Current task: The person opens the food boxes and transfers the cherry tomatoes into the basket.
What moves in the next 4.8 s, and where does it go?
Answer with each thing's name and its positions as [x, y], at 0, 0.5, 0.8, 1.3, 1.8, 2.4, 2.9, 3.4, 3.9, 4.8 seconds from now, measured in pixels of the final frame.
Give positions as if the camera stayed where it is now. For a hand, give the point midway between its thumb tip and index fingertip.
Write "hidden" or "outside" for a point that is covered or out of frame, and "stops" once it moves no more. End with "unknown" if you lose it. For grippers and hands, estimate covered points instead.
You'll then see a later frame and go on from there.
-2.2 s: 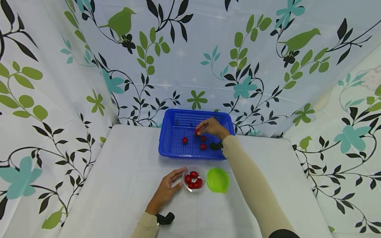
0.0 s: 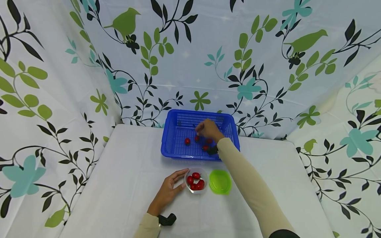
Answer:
right hand: [194, 132] [191, 127] [193, 131] [193, 148] [193, 165] [188, 175] [187, 178] stops

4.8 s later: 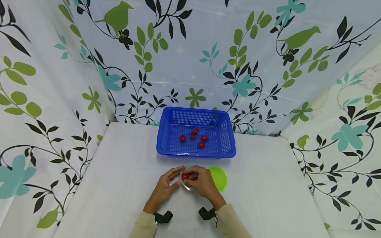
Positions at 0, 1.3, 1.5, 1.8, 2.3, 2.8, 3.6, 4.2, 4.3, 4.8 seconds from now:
red cherry tomato: [185, 177] [190, 168] [190, 165] [190, 161] [191, 156] [193, 149] [197, 140] [200, 134] [200, 133] [197, 129]
right hand: [181, 177] [189, 166] [188, 164] [188, 160] [189, 155] [192, 148] [196, 139] [199, 133] [199, 131] [196, 128]

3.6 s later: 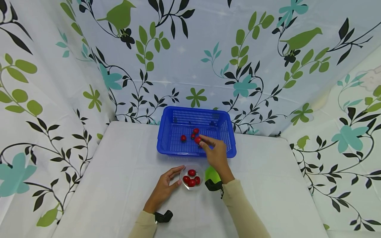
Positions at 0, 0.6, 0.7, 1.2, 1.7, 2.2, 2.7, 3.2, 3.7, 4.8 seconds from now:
red cherry tomato: [198, 140] [201, 134] [201, 133] [198, 129] [196, 127] [194, 126] [193, 125] [191, 126] [190, 128] [188, 134]
right hand: [197, 138] [199, 132] [199, 131] [197, 127] [195, 125] [192, 124] [191, 123] [190, 124] [188, 126] [187, 132]

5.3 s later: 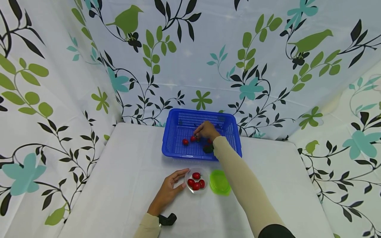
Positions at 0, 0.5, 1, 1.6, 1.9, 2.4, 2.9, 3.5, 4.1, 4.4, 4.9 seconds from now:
right hand: [193, 135] [196, 131] [197, 122] [200, 135] [199, 148] [198, 164] [194, 172] [192, 174] [190, 174] stops

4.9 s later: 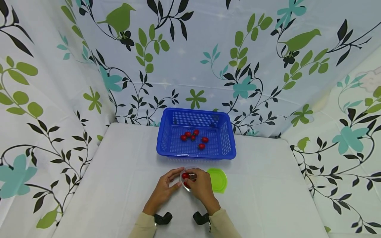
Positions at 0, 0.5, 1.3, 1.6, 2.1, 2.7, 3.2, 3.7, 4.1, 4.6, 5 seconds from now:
red cherry tomato: [186, 176] [186, 175] [191, 170] [192, 169] [193, 165] [196, 155] [198, 148] [201, 143] [203, 138] [204, 134] [203, 131]
right hand: [183, 175] [182, 174] [187, 171] [188, 169] [190, 163] [192, 154] [195, 147] [198, 142] [199, 137] [200, 132] [200, 130]

